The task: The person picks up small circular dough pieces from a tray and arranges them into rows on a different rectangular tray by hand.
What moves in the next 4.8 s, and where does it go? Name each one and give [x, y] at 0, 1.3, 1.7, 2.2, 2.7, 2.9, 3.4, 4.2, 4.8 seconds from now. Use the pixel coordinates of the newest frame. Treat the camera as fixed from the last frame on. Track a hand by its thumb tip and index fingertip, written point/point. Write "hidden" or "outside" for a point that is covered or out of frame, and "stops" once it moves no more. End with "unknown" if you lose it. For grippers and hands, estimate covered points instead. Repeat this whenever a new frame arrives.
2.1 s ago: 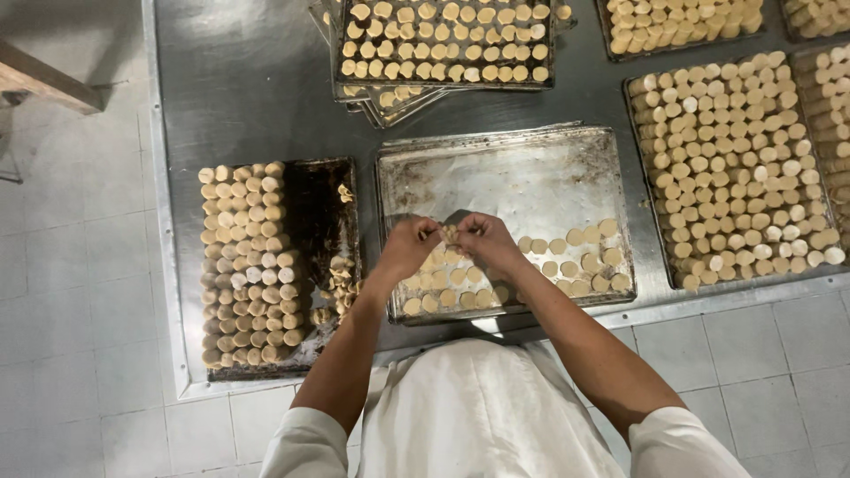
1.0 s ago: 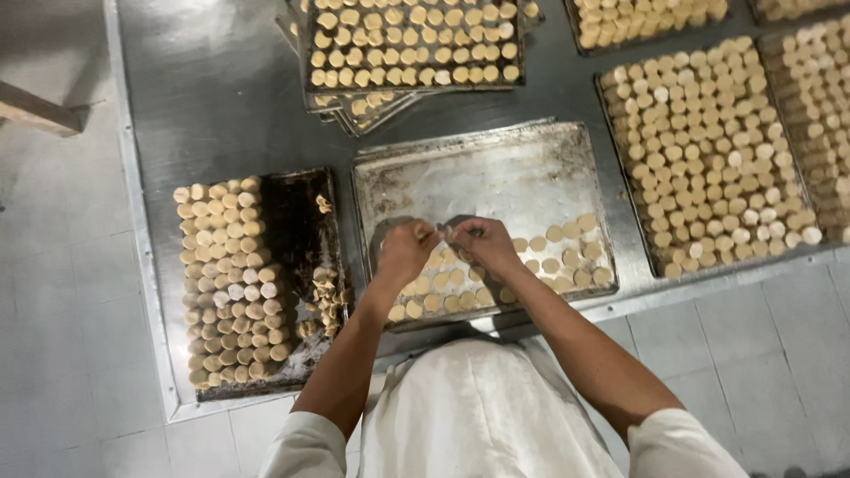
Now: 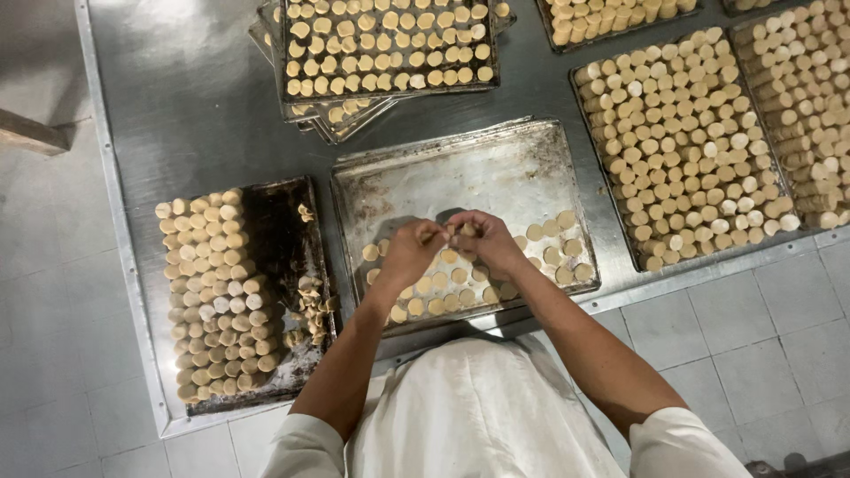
stack of round dough pieces: [453, 232] [488, 229] [487, 229] [498, 228] [541, 215] [547, 210] [555, 214] [572, 201] [578, 182]
left hand: [444, 236]/[440, 232] [481, 230]/[476, 226] [461, 227]/[456, 226] [487, 234]/[483, 229] [492, 214]/[489, 214] [507, 215]/[503, 214] [532, 213]/[522, 214] [559, 199]/[551, 200] [550, 175]/[542, 176]
right hand: [454, 240]/[452, 224] [494, 227]/[491, 231] [484, 232]/[488, 227] [496, 238]/[496, 222] [533, 220]/[532, 208] [542, 217]/[541, 204] [550, 216]/[548, 207] [570, 205]/[567, 195] [571, 189]/[568, 175]

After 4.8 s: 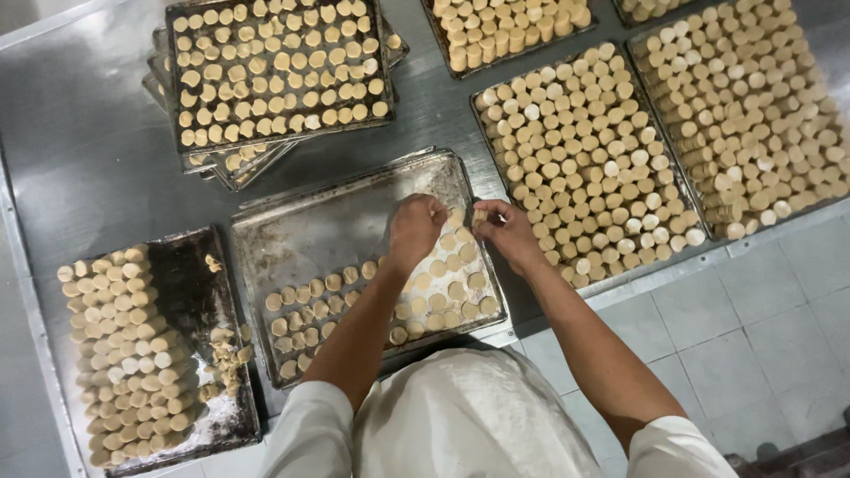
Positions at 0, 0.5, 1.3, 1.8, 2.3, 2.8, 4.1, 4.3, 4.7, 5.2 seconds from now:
stack of round dough pieces: [482, 216] [457, 222] [444, 224] [430, 234] [433, 237] [417, 239] hidden hidden hidden hidden
stack of round dough pieces: [158, 344] [158, 344] [158, 344] [158, 344] [158, 344] [158, 344] [158, 344] [173, 341] [191, 326] [230, 317]
left hand: [449, 214]/[443, 215] [438, 227]/[432, 230] [422, 228]/[423, 229] [420, 235]/[421, 235] [403, 241]/[402, 243] [399, 245]/[396, 251] [196, 442]/[194, 431] [190, 456]/[189, 444] [168, 424]/[168, 413] [205, 333]/[208, 327]
right hand: [475, 225]/[473, 210] [457, 230]/[453, 216] [452, 225]/[450, 216] [435, 232]/[440, 227] [439, 234]/[439, 236] [421, 240]/[420, 244] [178, 344]/[157, 328] [190, 350]/[163, 345] [184, 342]/[178, 324] [233, 316]/[228, 307]

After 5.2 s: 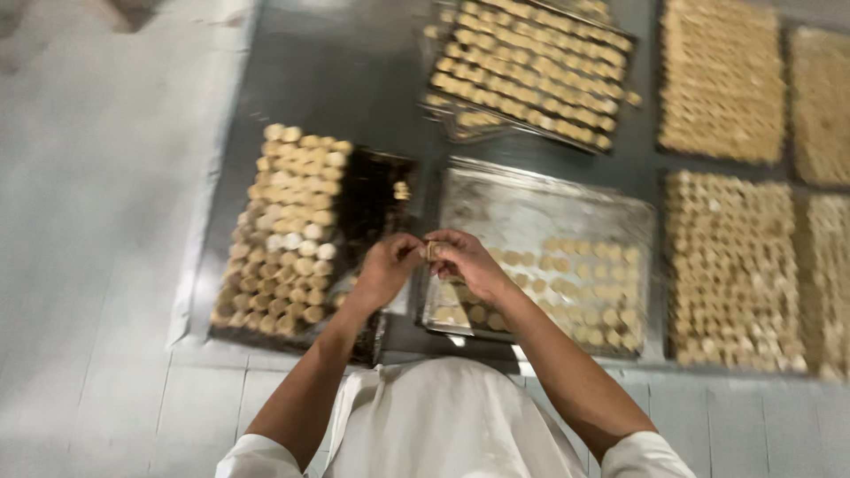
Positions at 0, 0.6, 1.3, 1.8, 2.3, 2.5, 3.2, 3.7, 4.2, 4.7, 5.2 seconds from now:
stack of round dough pieces: [433, 250] [575, 247] [551, 246] [526, 242] [514, 239] [508, 242] [478, 231] [483, 217] [493, 213] [521, 216] [523, 220]
left hand: [419, 252]/[418, 248] [532, 241]/[528, 242] [528, 238]/[524, 238] [497, 235]/[493, 235] [500, 237]/[497, 237] [493, 240]/[487, 241] [462, 228]/[454, 230] [485, 216]/[480, 214] [488, 210]/[486, 213] [480, 212]/[472, 211] [515, 215]/[510, 215]
right hand: [437, 249]/[429, 240] [568, 252]/[571, 239] [548, 241]/[548, 241] [527, 242]/[526, 233] [518, 241]/[513, 230] [512, 243]/[508, 233] [482, 230]/[476, 221] [490, 220]/[485, 208] [496, 211]/[496, 215] [514, 217]/[515, 205] [525, 223]/[534, 217]

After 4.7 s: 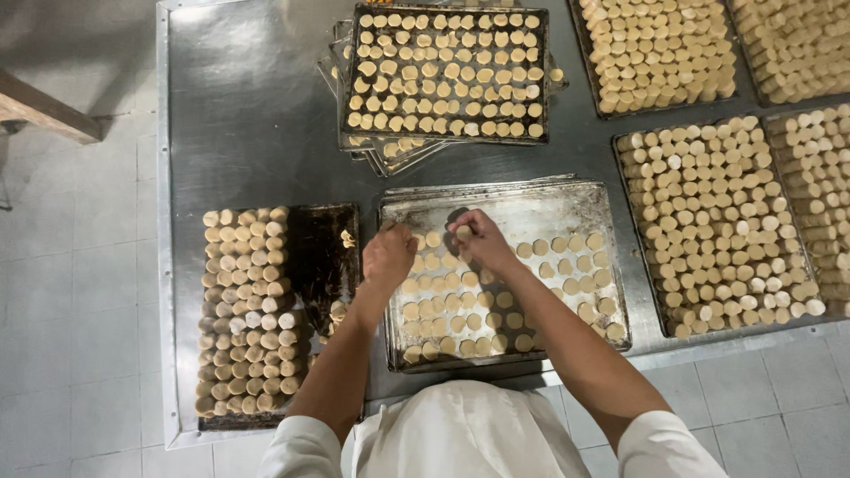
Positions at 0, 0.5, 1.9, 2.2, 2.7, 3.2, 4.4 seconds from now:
stack of round dough pieces: [462, 232] [466, 236] [516, 230] [515, 228] hidden hidden hidden
flour-topped stack of round dough pieces: [287, 321] [287, 321] [287, 321] [287, 321] [287, 321] [318, 313] [462, 278]
left hand: [417, 240]/[409, 241] [452, 235]/[450, 235] [474, 228]/[469, 230] [445, 264]/[444, 266] [379, 382]/[377, 378] [337, 413]/[336, 407] [457, 280]/[455, 275]
right hand: [454, 236]/[452, 223] [469, 239]/[477, 230] [514, 235]/[517, 229] [508, 226]/[508, 221] [332, 289]/[322, 275] [315, 327]/[308, 312] [467, 279]/[462, 268]

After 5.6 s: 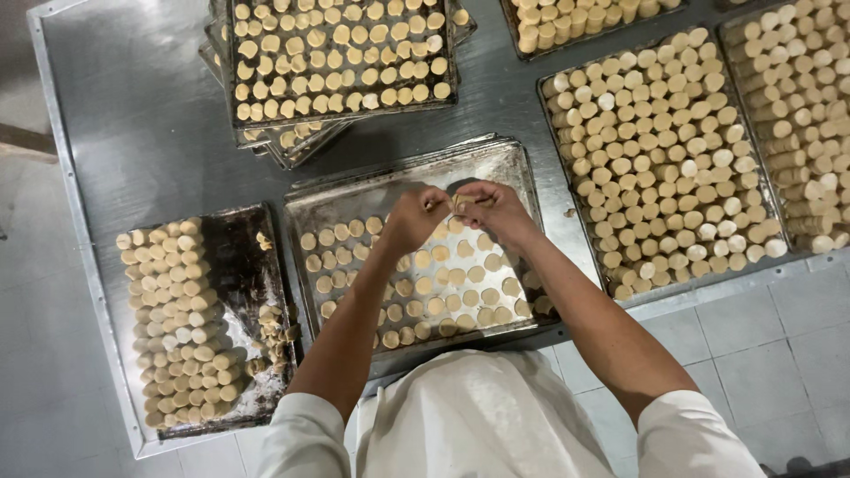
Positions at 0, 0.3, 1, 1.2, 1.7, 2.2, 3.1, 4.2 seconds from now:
flour-topped stack of round dough pieces: [462, 204] [471, 201] [485, 191] [487, 194] [527, 185] [548, 178] [513, 166] [501, 169]
left hand: [447, 206]/[445, 204] [442, 202]/[432, 203] [467, 196]/[458, 196] [472, 191]/[467, 194] [491, 186]/[482, 189] [514, 176]/[507, 177] [490, 155]/[492, 161] [491, 162]/[486, 161]
right hand: [461, 206]/[458, 195] [465, 206]/[463, 193] [481, 198]/[481, 186] [489, 196]/[486, 184] [512, 193]/[511, 178] [535, 183]/[534, 169] [527, 170]/[521, 154] [498, 164]/[504, 167]

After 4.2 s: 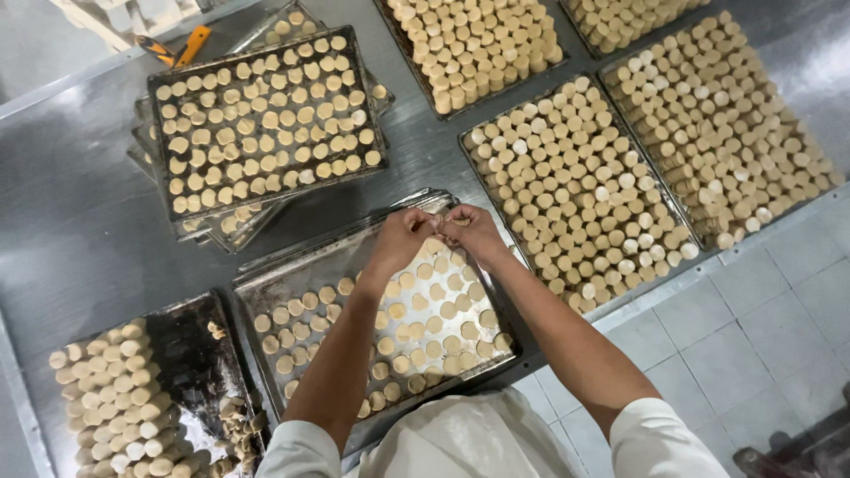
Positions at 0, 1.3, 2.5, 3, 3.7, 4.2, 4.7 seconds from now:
flour-topped stack of round dough pieces: [445, 226] [414, 253] [405, 254] [367, 264] [354, 272] [335, 284] [312, 291]
left hand: [434, 222]/[430, 221] [384, 252]/[381, 254] [369, 264]/[364, 263] [354, 271]/[352, 268] [339, 278]/[335, 278] [319, 286]/[320, 285] [299, 295]/[299, 296]
right hand: [441, 222]/[447, 224] [407, 263]/[401, 249] [404, 250]/[405, 252] [371, 267]/[367, 255] [357, 271]/[353, 262] [339, 282]/[335, 272] [319, 290]/[317, 278]

